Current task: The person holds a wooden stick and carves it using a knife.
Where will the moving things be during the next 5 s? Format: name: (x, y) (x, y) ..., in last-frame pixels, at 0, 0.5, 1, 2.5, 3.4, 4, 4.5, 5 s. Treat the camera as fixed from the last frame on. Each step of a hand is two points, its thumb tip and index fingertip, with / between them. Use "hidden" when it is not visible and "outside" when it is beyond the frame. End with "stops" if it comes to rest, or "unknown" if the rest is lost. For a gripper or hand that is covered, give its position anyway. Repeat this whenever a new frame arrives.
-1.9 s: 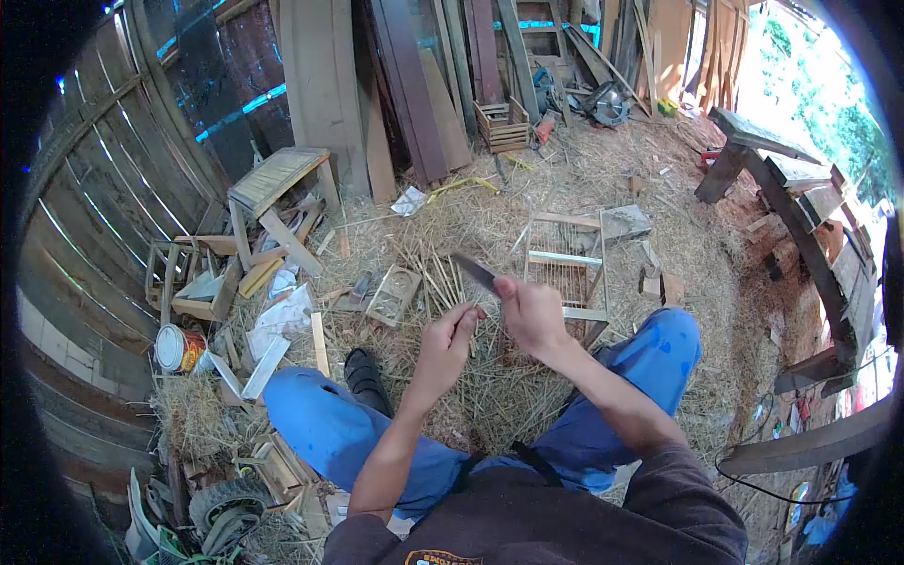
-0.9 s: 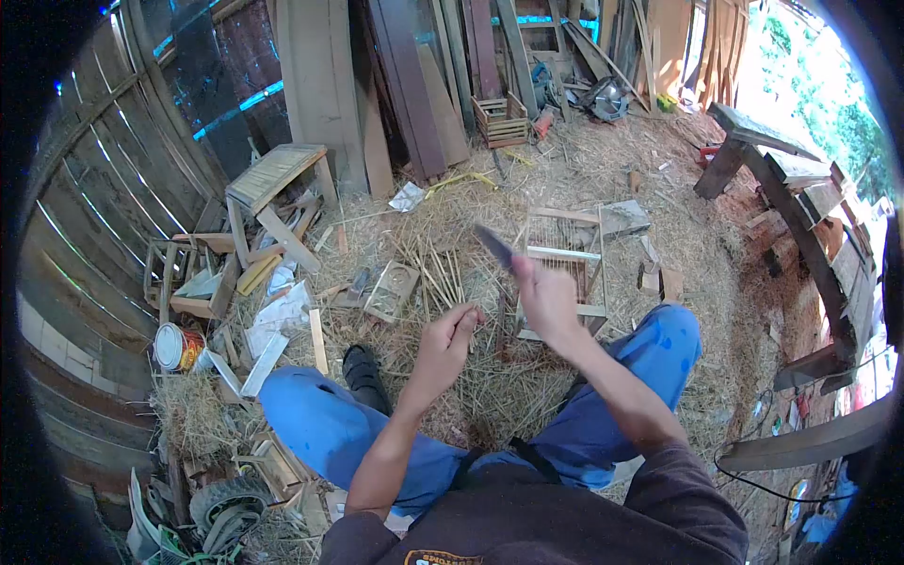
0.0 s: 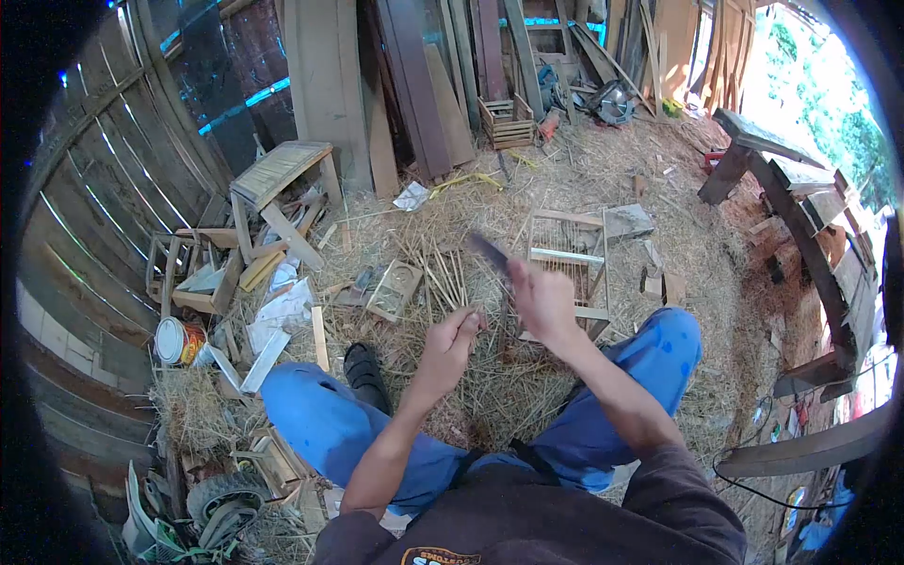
steel knife with dark handle: (500, 261) (497, 267) (505, 255) (500, 258) (481, 273) (508, 270) (526, 252) (531, 257)
thin wooden stick: (501, 275) (500, 273) (495, 272) (499, 270) (499, 266) (457, 219) (457, 318) (457, 324)
left hand: (476, 316)/(483, 324) (475, 314)/(482, 327) (470, 316)/(478, 329) (477, 309)/(481, 321) (470, 307)/(474, 302) (438, 295)/(446, 294) (458, 309)/(455, 305) (461, 314)/(457, 306)
right hand: (518, 259)/(521, 279) (518, 259)/(520, 285) (519, 252)/(521, 280) (503, 269)/(504, 283) (486, 277)/(498, 316) (487, 284)/(495, 298) (508, 263)/(513, 268) (502, 266)/(505, 271)

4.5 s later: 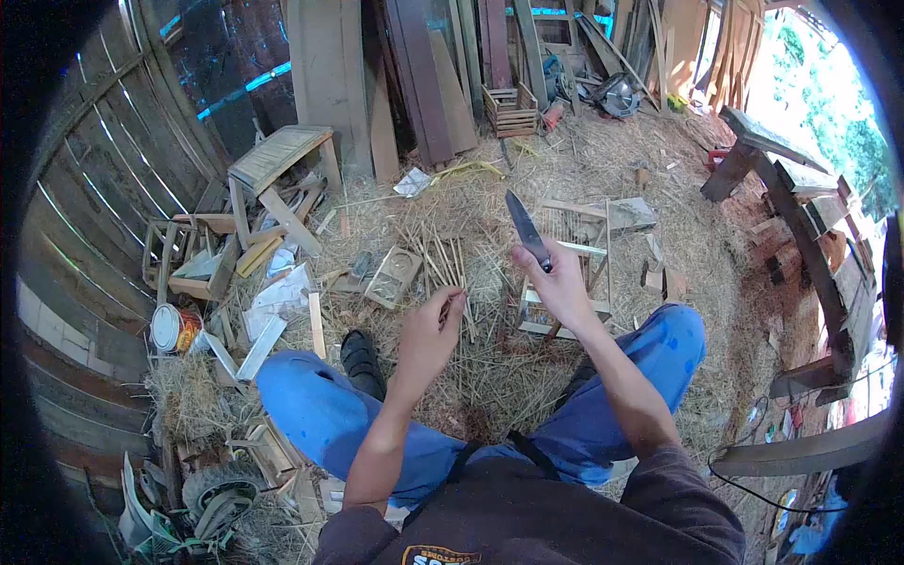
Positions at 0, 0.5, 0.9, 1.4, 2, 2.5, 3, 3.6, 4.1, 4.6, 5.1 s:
steel knife with dark handle: (533, 242) (538, 246) (541, 246) (538, 248) (515, 264) (531, 258) (522, 263) (516, 265) (505, 274) (473, 285) (469, 294)
thin wooden stick: (460, 308) (460, 313) (462, 315) (462, 297) (441, 269) (394, 261) (458, 262) (466, 264) (469, 265) (467, 262) (459, 267)
left hand: (462, 298)/(459, 294) (465, 303)/(460, 295) (466, 305)/(465, 295) (458, 308)/(456, 295) (470, 287)/(455, 264) (431, 270)/(442, 275) (456, 283)/(475, 290) (461, 290)/(476, 279) (465, 297)/(474, 277) (456, 291)/(464, 289) (452, 288)/(458, 272)
right hand: (514, 252)/(519, 257) (508, 255)/(510, 260) (518, 247)/(514, 266) (512, 261)/(519, 269) (490, 268)/(497, 290) (505, 258)/(503, 271) (488, 275)/(488, 278) (483, 278)/(482, 281) (478, 289)/(494, 296) (480, 304)/(481, 279) (479, 304)/(477, 283)

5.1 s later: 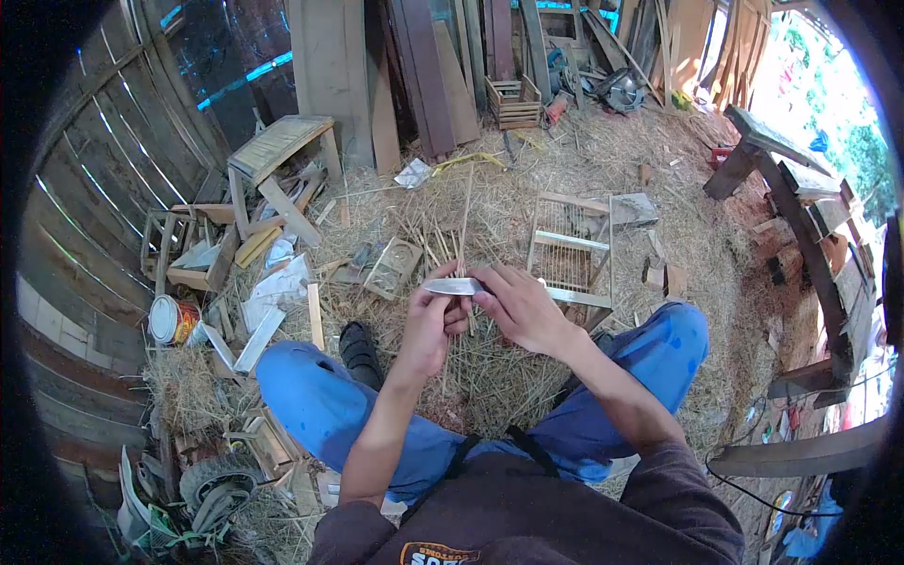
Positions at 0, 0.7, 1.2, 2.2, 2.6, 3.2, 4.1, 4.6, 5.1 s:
steel knife with dark handle: (470, 287) (535, 209) (471, 280) (470, 283) (482, 282) (490, 250) (465, 258) (469, 264) (493, 250)
thin wooden stick: (460, 260) (462, 272) (475, 260) (478, 247) (486, 247) (475, 237) (468, 236) (473, 236) (479, 238)
left hand: (454, 281)/(459, 265) (473, 297)/(477, 289) (464, 295)/(475, 293) (464, 290)/(471, 274) (469, 294)/(473, 293) (460, 291)/(466, 265) (455, 288)/(460, 264) (455, 289)/(461, 268) (456, 296)/(461, 271)
right hand: (481, 298)/(478, 276) (543, 220)/(545, 201) (477, 291)/(481, 270) (474, 296)/(480, 274) (486, 293)/(496, 269) (502, 268)/(504, 236) (492, 285)/(480, 241) (489, 286)/(499, 266) (505, 267)/(518, 241)

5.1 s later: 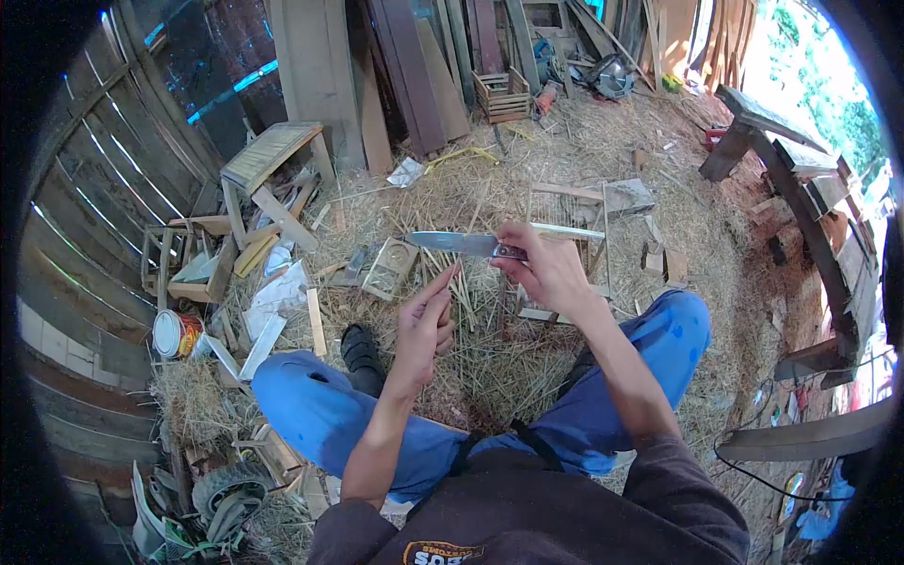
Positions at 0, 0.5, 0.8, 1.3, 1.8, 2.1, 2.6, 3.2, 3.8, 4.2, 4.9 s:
steel knife with dark handle: (480, 246) (485, 239) (480, 240) (510, 220) (526, 196) (466, 261) (462, 278) (467, 272) (473, 281) (478, 273) (507, 242)
thin wooden stick: (466, 234) (463, 236) (466, 239) (454, 243) (418, 240) (426, 246) (443, 249) (447, 256) (451, 257) (472, 262) (481, 263)
left hand: (446, 294)/(451, 268) (445, 297)/(450, 270) (446, 295)/(453, 269) (433, 301)/(444, 277) (410, 298)/(420, 277) (423, 294)/(431, 276) (436, 291)/(441, 291) (439, 292)/(439, 284) (447, 299)/(455, 284) (451, 309)/(461, 283) (439, 308)/(456, 283)
right hand: (494, 263)/(504, 235) (507, 254)/(503, 222) (512, 263)/(490, 225) (537, 238)/(519, 211) (552, 220)/(540, 190) (502, 276)/(477, 252) (482, 295)/(478, 238) (482, 280)/(485, 278) (484, 272)/(485, 306) (483, 287)/(486, 312) (527, 239)/(533, 259)

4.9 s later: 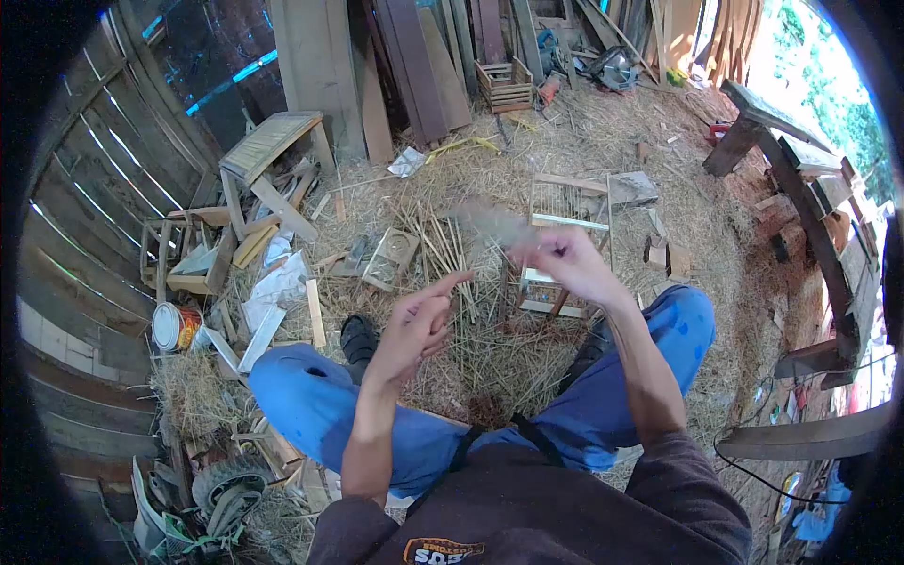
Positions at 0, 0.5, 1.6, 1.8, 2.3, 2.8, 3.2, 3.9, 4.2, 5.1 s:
steel knife with dark handle: (511, 233) (477, 249) (457, 268) (460, 266) (485, 237) (478, 259) (456, 280) (460, 253) (461, 268) (459, 279)
thin wooden stick: (484, 254) (454, 232) (457, 233) (456, 230) (454, 241) (468, 241) (465, 241) (464, 225) (465, 233) (465, 235)
left hand: (441, 301)/(458, 275) (441, 276)/(452, 270) (446, 284)/(446, 269) (442, 282)/(448, 274) (438, 282)/(448, 277) (455, 289)/(461, 277) stops
right hand: (532, 230)/(538, 250) (481, 283)/(498, 270) (483, 285)/(481, 264) (489, 276)/(484, 255) (515, 253)/(517, 227) (504, 266)/(496, 247) (484, 294)/(484, 270) (490, 269)/(486, 252) (476, 282)/(488, 266) (474, 292)/(494, 282)

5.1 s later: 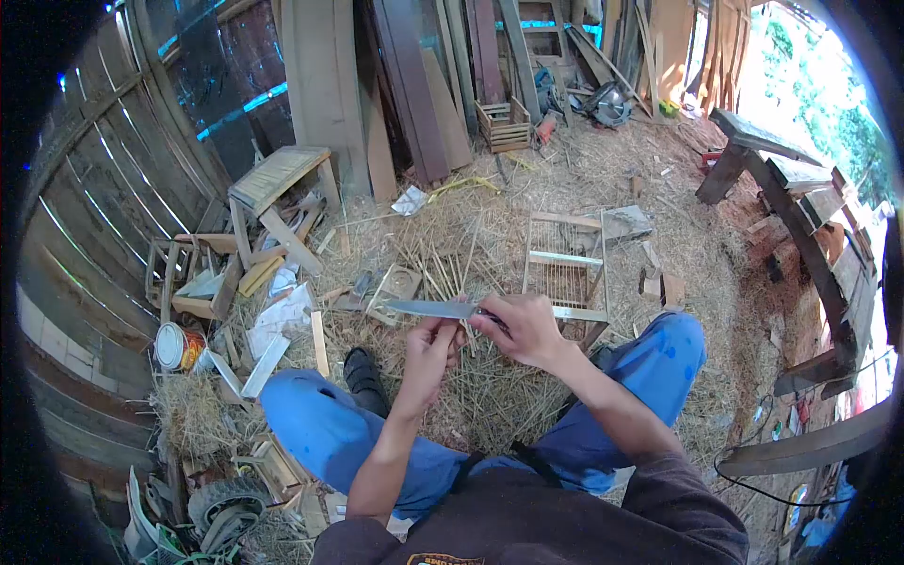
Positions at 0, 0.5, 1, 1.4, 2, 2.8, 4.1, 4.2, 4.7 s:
steel knife with dark handle: (460, 311) (476, 290) (466, 303) (496, 260) (499, 247) (512, 237) (510, 264) (497, 288) (509, 255)
thin wooden stick: (466, 271) (474, 252) (468, 267) (478, 268) (475, 264) (474, 263) (491, 285) stops
left hand: (456, 317)/(465, 305) (462, 304)/(468, 289) (456, 318)/(458, 298) (466, 315)/(471, 297) (462, 310)/(468, 295) (460, 310)/(468, 299) (465, 317)/(471, 329) stops
right hand: (474, 323)/(492, 314) (493, 303)/(503, 283) (485, 312)/(489, 293) (518, 269)/(522, 254) (516, 260)/(519, 251) (527, 258)/(534, 250) (508, 277)/(523, 283) (499, 293)/(514, 297) (513, 267)/(521, 273)

